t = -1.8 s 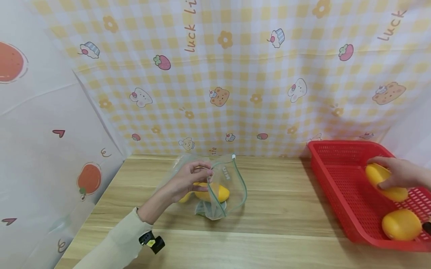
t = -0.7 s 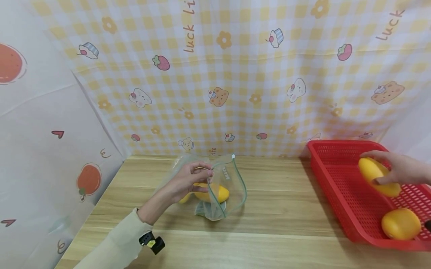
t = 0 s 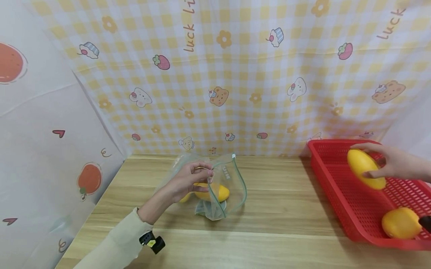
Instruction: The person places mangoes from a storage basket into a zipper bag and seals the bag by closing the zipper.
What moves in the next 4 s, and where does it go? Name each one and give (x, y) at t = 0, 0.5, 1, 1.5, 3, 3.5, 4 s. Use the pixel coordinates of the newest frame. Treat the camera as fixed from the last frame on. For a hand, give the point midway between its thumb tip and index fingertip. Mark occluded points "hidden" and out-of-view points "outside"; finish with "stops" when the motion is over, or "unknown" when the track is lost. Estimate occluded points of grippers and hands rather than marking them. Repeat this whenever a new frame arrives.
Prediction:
yellow mango: (366, 169) (360, 166) (354, 166) (347, 165) (335, 168) (332, 169) (330, 169)
right hand: (358, 163) (354, 159) (348, 158) (342, 158) (328, 162) stops

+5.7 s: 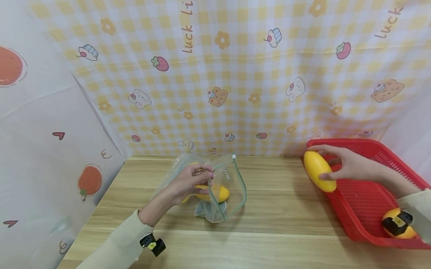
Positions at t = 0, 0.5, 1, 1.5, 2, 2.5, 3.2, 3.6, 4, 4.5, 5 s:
yellow mango: (320, 171) (316, 173) (312, 174) (307, 175) (303, 177) (301, 179) (294, 180) (290, 180) (285, 182) (278, 182) (273, 180)
right hand: (314, 164) (309, 167) (305, 168) (300, 170) (296, 172) (293, 173) (286, 174) (283, 175) (277, 176) (272, 176) (267, 173)

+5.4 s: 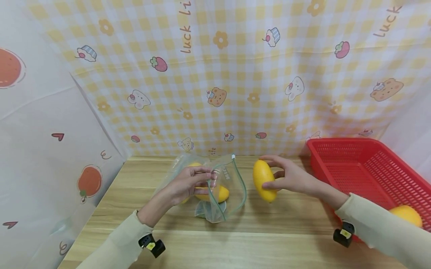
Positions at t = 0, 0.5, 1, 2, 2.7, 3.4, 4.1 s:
yellow mango: (265, 181) (253, 180) (240, 182) (225, 197) stops
left hand: (211, 176) (211, 175) (211, 174) (208, 167) (209, 169) stops
right hand: (259, 173) (249, 171) (236, 173) (252, 173) (271, 171) (290, 171) (319, 167)

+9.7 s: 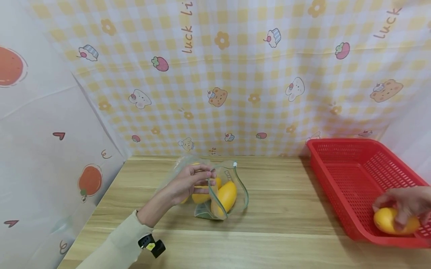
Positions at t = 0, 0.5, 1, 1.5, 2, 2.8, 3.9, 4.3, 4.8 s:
yellow mango: hidden hidden (386, 205) (383, 200) (379, 194) (372, 185) (359, 175) (353, 171) (344, 169)

